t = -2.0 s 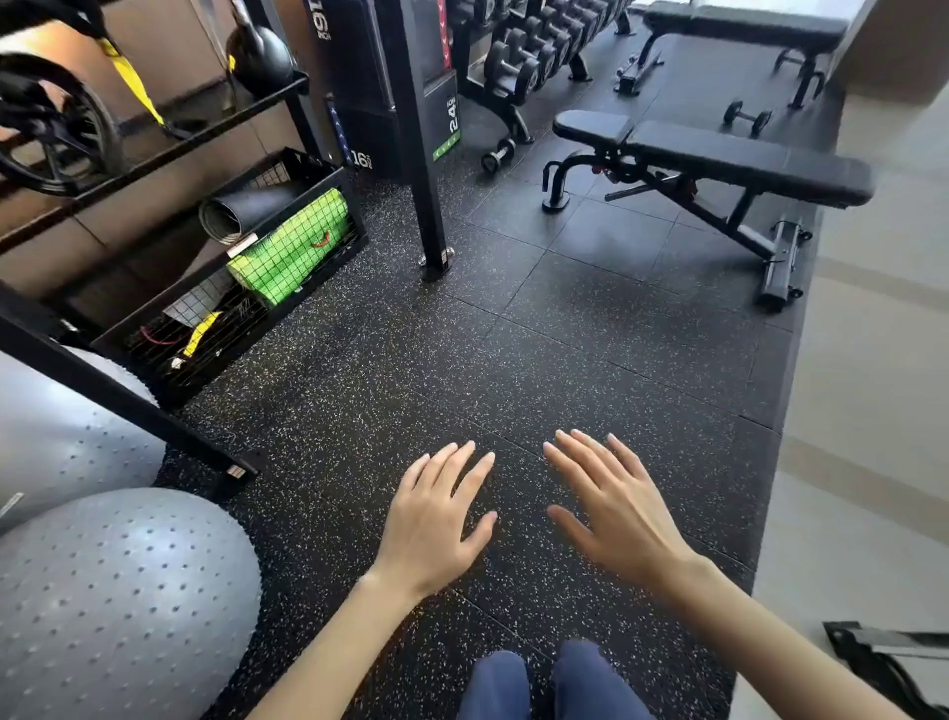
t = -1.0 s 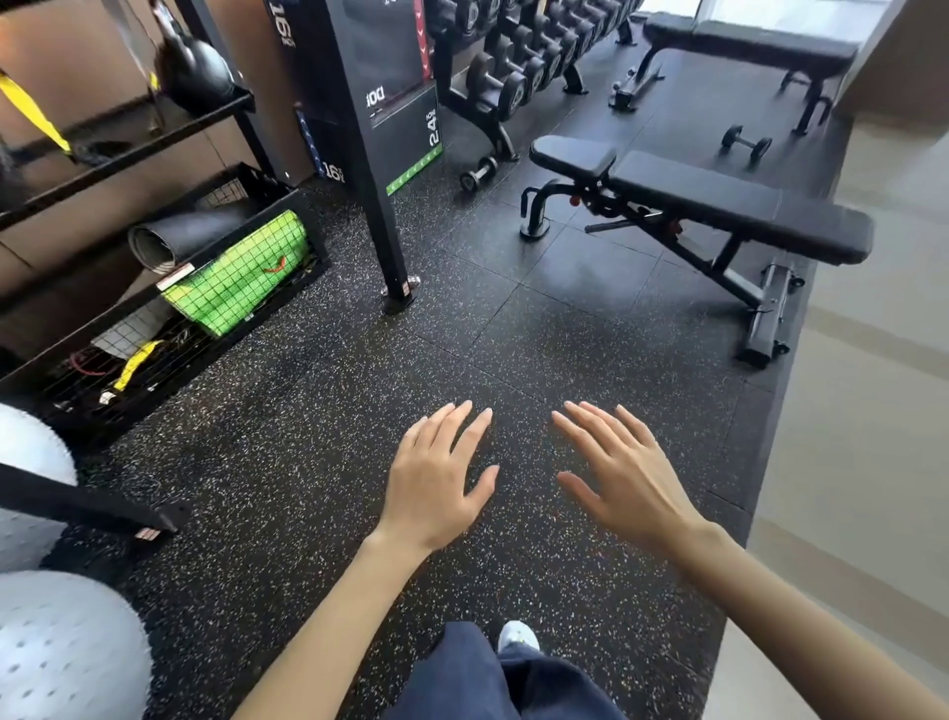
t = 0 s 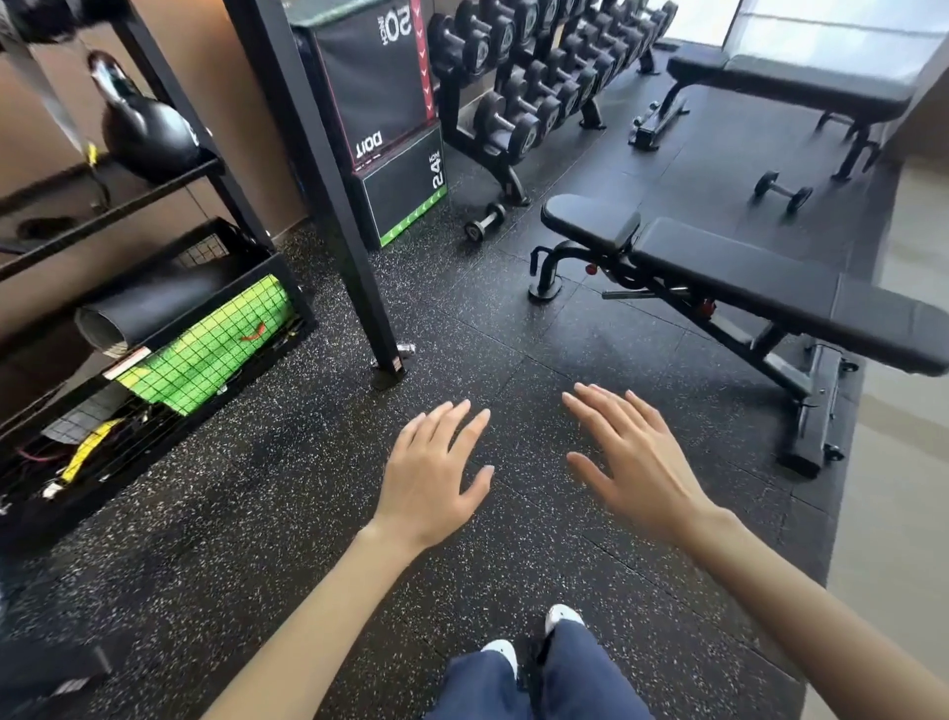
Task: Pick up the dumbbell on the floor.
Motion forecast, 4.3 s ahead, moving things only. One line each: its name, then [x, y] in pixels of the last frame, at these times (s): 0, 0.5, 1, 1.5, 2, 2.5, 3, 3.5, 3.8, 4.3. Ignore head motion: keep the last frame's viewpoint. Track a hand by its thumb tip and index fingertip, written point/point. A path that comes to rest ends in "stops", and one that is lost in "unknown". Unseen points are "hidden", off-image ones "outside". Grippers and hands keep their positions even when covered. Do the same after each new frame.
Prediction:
left hand: [487, 464]/[480, 416] [547, 304]/[533, 277] [553, 232]/[539, 218] [520, 132]/[510, 125] [511, 96]/[501, 94] [509, 65]/[497, 68] [474, 58]/[467, 64] [460, 52]/[456, 59] [462, 60]/[456, 68] [480, 115]/[470, 123]
right hand: [568, 451]/[566, 394] [598, 282]/[589, 253] [596, 213]/[585, 194] [558, 118]/[553, 99] [550, 86]/[543, 69] [541, 53]/[534, 41] [507, 44]/[502, 31] [491, 40]/[486, 29] [491, 45]/[482, 36] [501, 100]/[488, 95]

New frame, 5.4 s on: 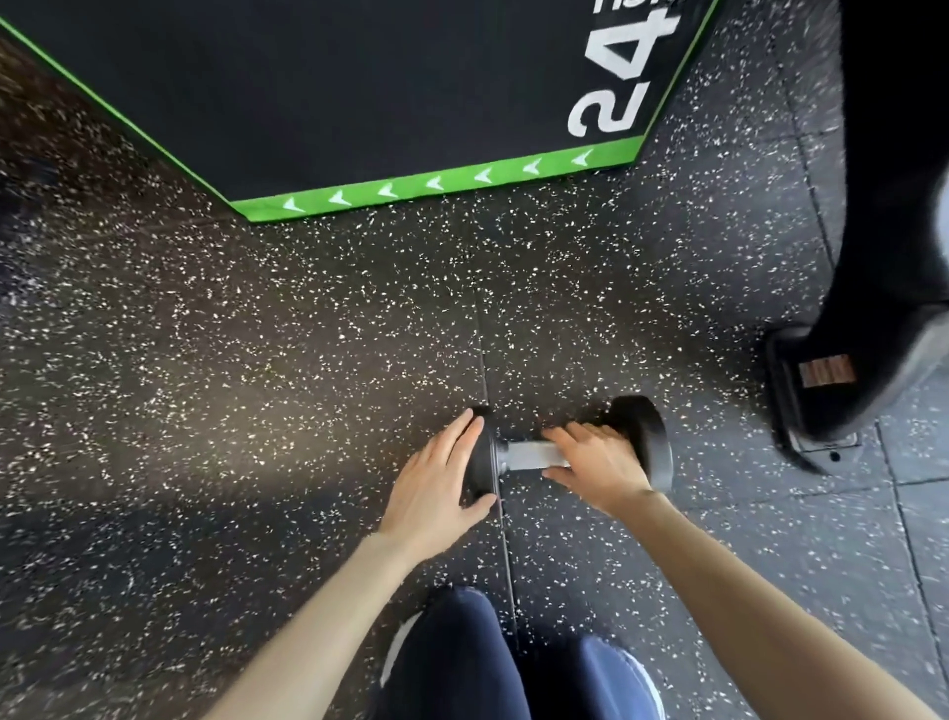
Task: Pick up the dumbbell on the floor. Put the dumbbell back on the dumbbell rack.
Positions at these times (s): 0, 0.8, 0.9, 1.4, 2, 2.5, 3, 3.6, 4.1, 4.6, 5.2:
small black dumbbell with chrome handle: [564, 451] outside hidden hidden hidden hidden hidden hidden hidden hidden hidden
right hand: [544, 463]/[546, 430] outside unknown

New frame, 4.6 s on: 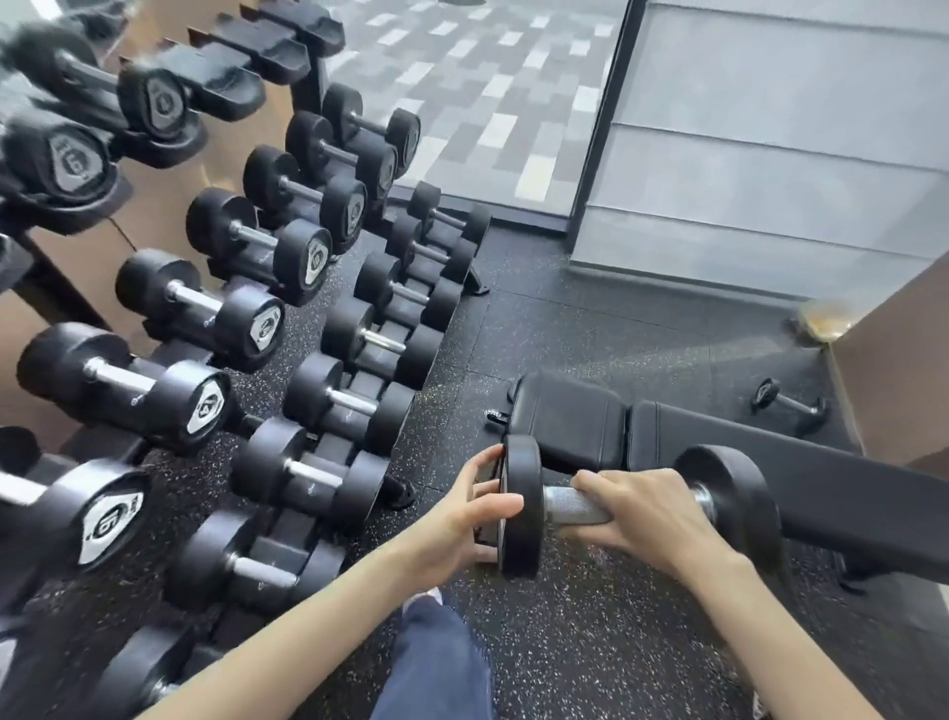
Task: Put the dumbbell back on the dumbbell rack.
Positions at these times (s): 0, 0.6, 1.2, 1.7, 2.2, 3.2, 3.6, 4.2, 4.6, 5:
small black dumbbell with chrome handle: [630, 506] [550, 359] [529, 253] [525, 207] [505, 168] [499, 94] [488, 81] [491, 50] [452, 47] [395, 54]
left hand: [529, 516]/[516, 452] [445, 290]/[465, 330] [434, 173]/[454, 217] [428, 122]/[432, 146] [428, 94]/[419, 95] [463, 14]/[446, 27] [461, 3]/[444, 14] outside outside outside
right hand: [558, 528]/[587, 496] [477, 329]/[512, 322] [458, 200]/[491, 211] [454, 172]/[485, 169] [445, 132]/[472, 132] [475, 45]/[487, 49] [475, 26]/[480, 39] outside/[493, 4] outside/[455, 2] outside

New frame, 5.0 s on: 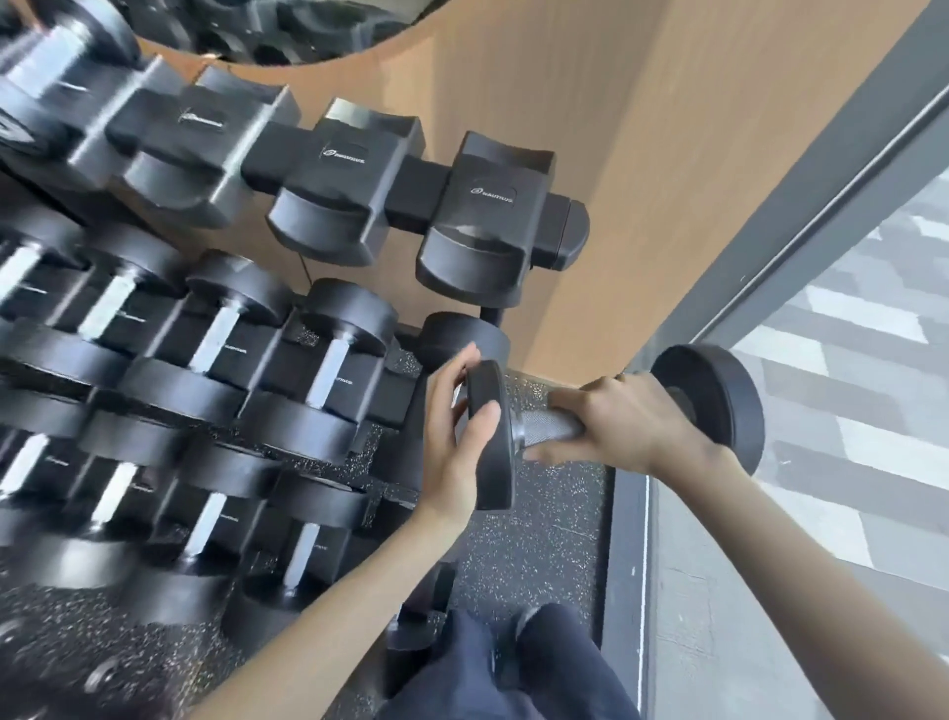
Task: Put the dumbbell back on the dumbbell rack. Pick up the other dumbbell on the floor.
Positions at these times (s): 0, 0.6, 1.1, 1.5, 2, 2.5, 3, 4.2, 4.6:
small black dumbbell with chrome handle: [605, 420] [532, 243] [505, 233] [483, 223] [473, 220] [455, 206] [455, 206] hidden hidden
left hand: [499, 400]/[483, 353] [506, 211]/[456, 203] [486, 197]/[450, 190] [455, 198]/[436, 196] [451, 194]/[443, 194] [491, 279]/[437, 283] [472, 456]/[405, 468] outside outside
right hand: [526, 448]/[569, 417] [545, 246]/[522, 222] [520, 226]/[498, 200] [503, 212]/[489, 191] [495, 214]/[488, 199] [498, 184]/[459, 166] [465, 363]/[409, 349] outside outside

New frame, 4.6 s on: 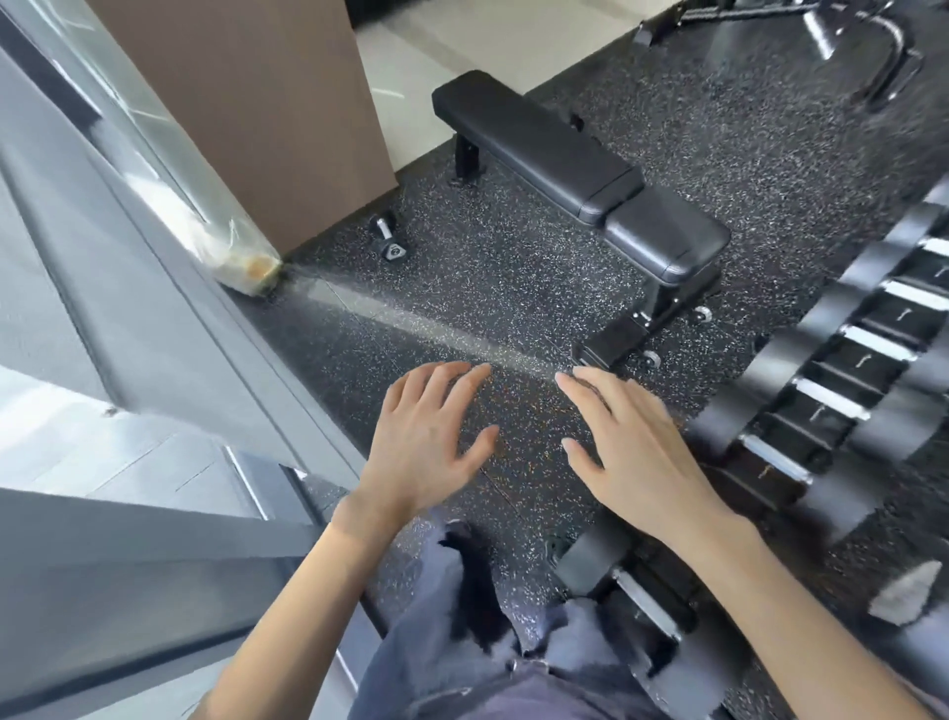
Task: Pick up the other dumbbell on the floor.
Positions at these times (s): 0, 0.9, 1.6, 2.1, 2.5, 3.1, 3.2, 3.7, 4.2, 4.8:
left hand: [494, 424]/[480, 371] [427, 235]/[418, 217] [346, 119]/[336, 123] [300, 86]/[297, 94] [313, 64]/[308, 69] [350, 185]/[345, 184] [360, 206]/[354, 204] [377, 248]/[367, 241] [378, 255]/[380, 248] [361, 258]/[363, 252]
right hand: [566, 440]/[566, 374] [468, 227]/[459, 186] [407, 113]/[392, 88] [367, 71]/[358, 57] [359, 40]/[348, 32] [375, 161]/[366, 158] [382, 182]/[372, 177] [395, 225]/[382, 214] [393, 241]/[383, 239] [383, 257]/[385, 249]

